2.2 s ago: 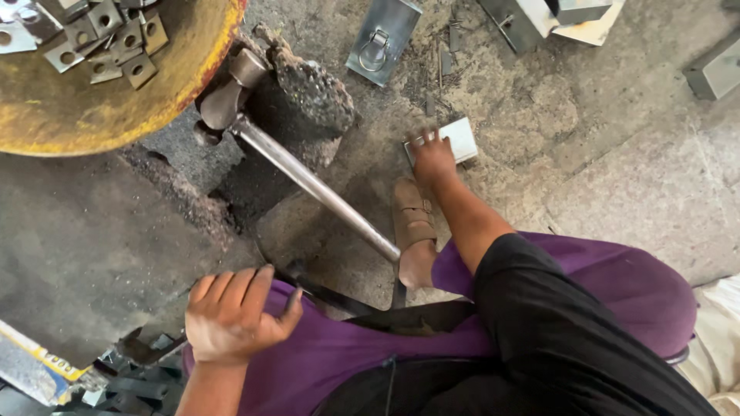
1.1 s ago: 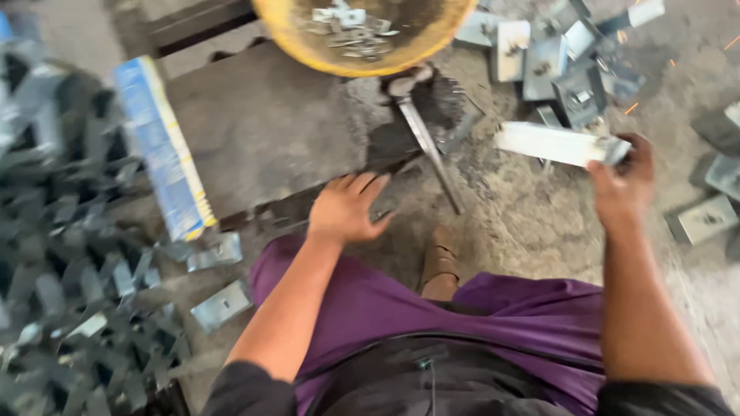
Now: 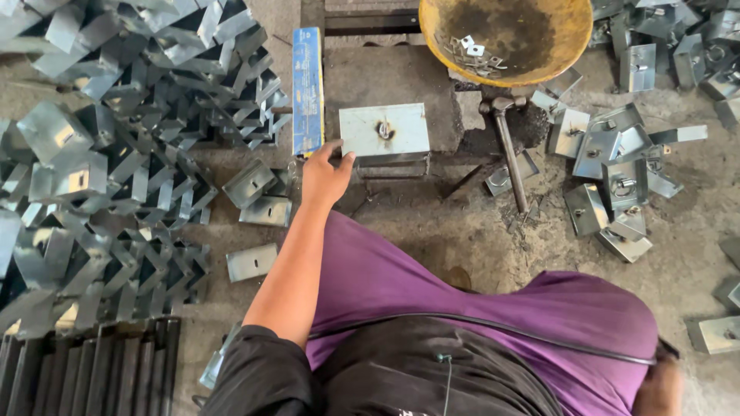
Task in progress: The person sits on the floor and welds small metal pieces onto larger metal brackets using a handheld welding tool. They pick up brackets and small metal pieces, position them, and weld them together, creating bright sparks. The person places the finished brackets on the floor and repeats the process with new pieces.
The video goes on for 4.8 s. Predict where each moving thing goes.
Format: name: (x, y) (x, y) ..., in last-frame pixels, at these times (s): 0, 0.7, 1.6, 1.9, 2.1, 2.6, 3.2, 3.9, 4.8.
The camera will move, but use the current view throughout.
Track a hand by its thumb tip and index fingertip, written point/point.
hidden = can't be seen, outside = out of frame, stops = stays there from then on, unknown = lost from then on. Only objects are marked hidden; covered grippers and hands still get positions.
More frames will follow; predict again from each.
small square metal tab with hole: hidden hidden hidden hidden hidden (498, 35) (386, 168) (407, 176) (422, 215)
left hand: (351, 153)/(340, 141) (351, 160)/(339, 149) (352, 144)/(347, 136) (352, 141)/(346, 134) (353, 140)/(346, 133) (356, 148)/(350, 140) (384, 155)/(392, 148) (415, 185)/(418, 170) (425, 219)/(423, 210)
right hand: (637, 340)/(634, 339) (588, 224)/(566, 230) (483, 53)/(476, 34) (482, 65)/(479, 54) (486, 58)/(483, 50) (502, 28)/(502, 30) (403, 155)/(400, 147) (646, 235)/(642, 231) (636, 214)/(626, 217)

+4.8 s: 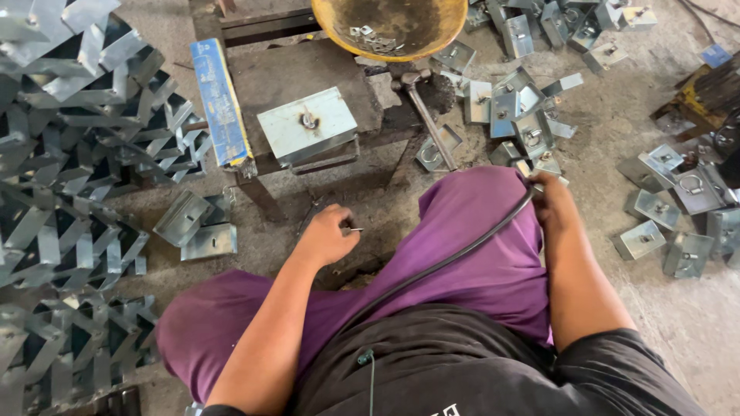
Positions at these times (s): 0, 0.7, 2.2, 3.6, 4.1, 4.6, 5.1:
small square metal tab with hole: (351, 230) (255, 210) (226, 204) hidden (234, 197) (238, 206) (238, 206)
welding electrode holder with cable: (536, 185) hidden (364, 187) (370, 185) (371, 176) (289, 274) (284, 261)
left hand: (355, 232)/(351, 224) (297, 193)/(305, 196) (279, 178)/(285, 190) (287, 174)/(289, 180) (287, 173)/(291, 187) (354, 207)/(365, 214) (339, 201)/(356, 193)

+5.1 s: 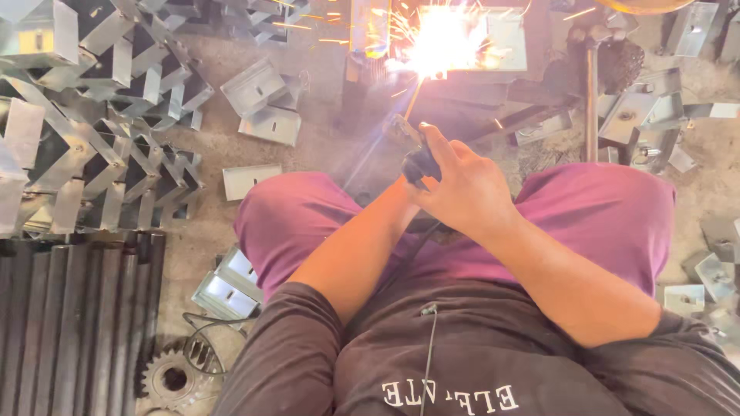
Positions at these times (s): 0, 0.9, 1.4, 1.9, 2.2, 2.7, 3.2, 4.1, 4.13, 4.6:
rectangular metal box bracket with ring: (472, 40) (472, 40) (472, 40) (472, 40) (472, 40) (454, 44) (448, 31) (443, 46) (442, 49) (437, 52)
small square metal tab with hole: (450, 70) (450, 70) (450, 70) (450, 70) (450, 70) (426, 73) (441, 44) (464, 3) (465, 6) (463, 18)
welding electrode holder with cable: (417, 157) (426, 150) (424, 156) (432, 152) (479, 136) (620, 99) (642, 96) (613, 100) (610, 100) (541, 87)
left hand: (450, 130)/(466, 130) (450, 135)/(467, 126) (453, 139)/(462, 133) (470, 139)/(478, 136) (468, 155)/(469, 151) (488, 118)/(492, 67) (472, 75)/(496, 25) (402, 97)/(391, 13) (400, 95)/(392, 10) (407, 117)/(389, 108)
right hand: (409, 183)/(426, 123) (416, 183)/(437, 118) (414, 186)/(432, 118) (422, 175)/(442, 111) (457, 152)/(482, 104) (659, 78)/(640, 59) (666, 79)/(659, 70) (615, 76)/(626, 73) (607, 76)/(621, 72) (507, 109)/(555, 61)

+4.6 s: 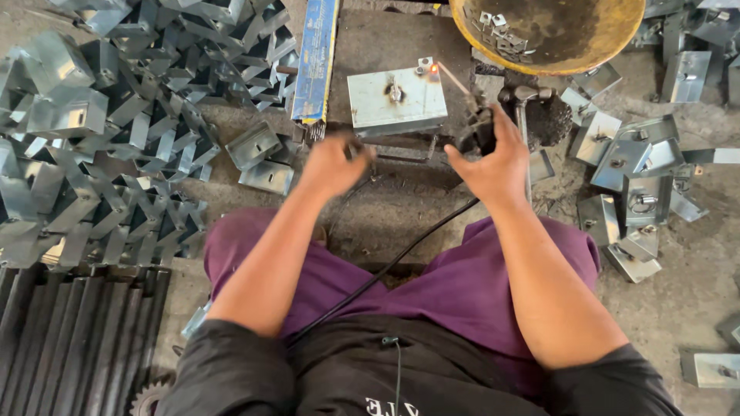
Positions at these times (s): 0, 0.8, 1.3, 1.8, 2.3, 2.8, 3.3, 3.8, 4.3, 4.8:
small square metal tab with hole: (356, 150) (380, 198) (382, 190) (382, 176) (385, 159) (368, 162) (373, 152) (370, 147) (366, 139) (352, 154)
welding electrode holder with cable: (480, 129) (475, 140) (474, 138) (503, 131) (506, 141) (497, 146) (494, 147) (494, 149) (461, 179) (473, 172)
left hand: (370, 156)/(357, 148) (379, 200)/(381, 191) (384, 191)/(378, 191) (380, 179)/(376, 176) (376, 165)/(379, 170) (370, 161)/(372, 160) (368, 158)/(366, 143) (367, 154)/(367, 154) (361, 146)/(364, 146) (342, 145)/(348, 144)
right hand: (452, 148)/(489, 107) (447, 154)/(485, 113) (447, 151)/(480, 116) (463, 140)/(507, 106) (470, 148)/(505, 121) (460, 159)/(494, 130) (457, 164)/(492, 132) (456, 169)/(490, 136) (434, 197)/(469, 150) (444, 192)/(477, 150)

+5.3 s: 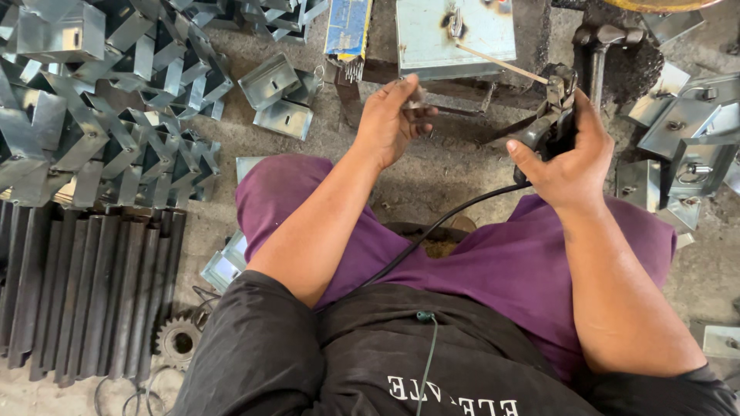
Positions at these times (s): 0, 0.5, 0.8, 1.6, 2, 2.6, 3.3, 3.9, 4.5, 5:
small square metal tab with hole: (415, 96) (419, 88) (419, 81) (414, 70) (416, 68) (416, 68) hidden hidden (423, 64) (435, 68)
welding electrode holder with cable: (553, 118) (556, 118) (556, 119) (515, 131) (506, 129) (503, 126) (508, 126) (508, 125) (475, 146) (407, 157)
left hand: (411, 85)/(420, 89) (422, 95)/(431, 86) (417, 87)/(424, 82) (412, 76)/(412, 90) (413, 75)/(413, 90) (415, 71)/(415, 83) (419, 71)/(416, 77) (417, 70)/(415, 82) (416, 69)/(417, 83) (436, 88)/(445, 96)
right hand: (510, 140)/(559, 94) (513, 138)/(560, 94) (512, 139)/(557, 96) (479, 153)/(531, 105) (472, 154)/(523, 103) (469, 153)/(507, 107) (475, 151)/(503, 107) (475, 151)/(507, 112) (445, 166)/(487, 111) (395, 181)/(415, 131)

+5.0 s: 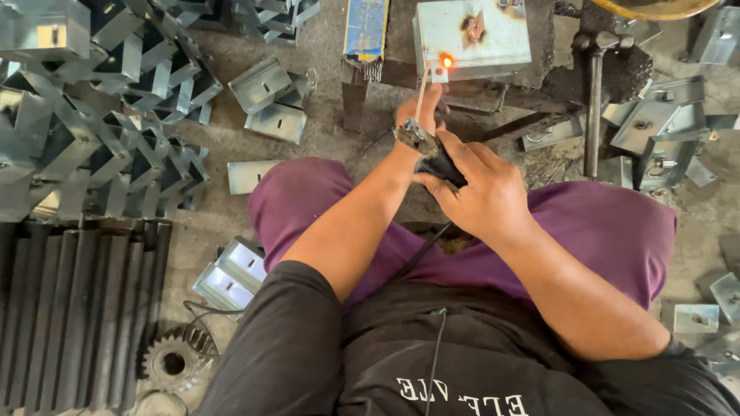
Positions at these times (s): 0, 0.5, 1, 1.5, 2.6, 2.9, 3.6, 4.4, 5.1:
rectangular metal box bracket with ring: (473, 36) (473, 36) (473, 36) (473, 36) (487, 35) (498, 32) (549, 42) outside hidden
small square metal tab with hole: (438, 73) hidden hidden hidden (449, 72) (435, 73) (414, 34) hidden hidden
welding electrode holder with cable: (432, 156) (441, 135) (446, 134) (445, 135) (689, 145) (728, 267) (665, 331) (601, 349) (634, 375)
left hand: (439, 92)/(447, 100) (465, 116)/(484, 106) (474, 103)/(491, 98) (458, 107)/(476, 108) (479, 102)/(466, 81) (462, 88)/(459, 79) (450, 46)/(449, 58) outside (533, 111)/(528, 102)
right hand: (419, 180)/(442, 129) (427, 158)/(454, 111) (427, 156)/(454, 108) (425, 154)/(454, 106) outside/(713, 113) outside/(734, 242) (672, 336)/(654, 317) (594, 348)/(571, 345) (709, 324)/(701, 334)

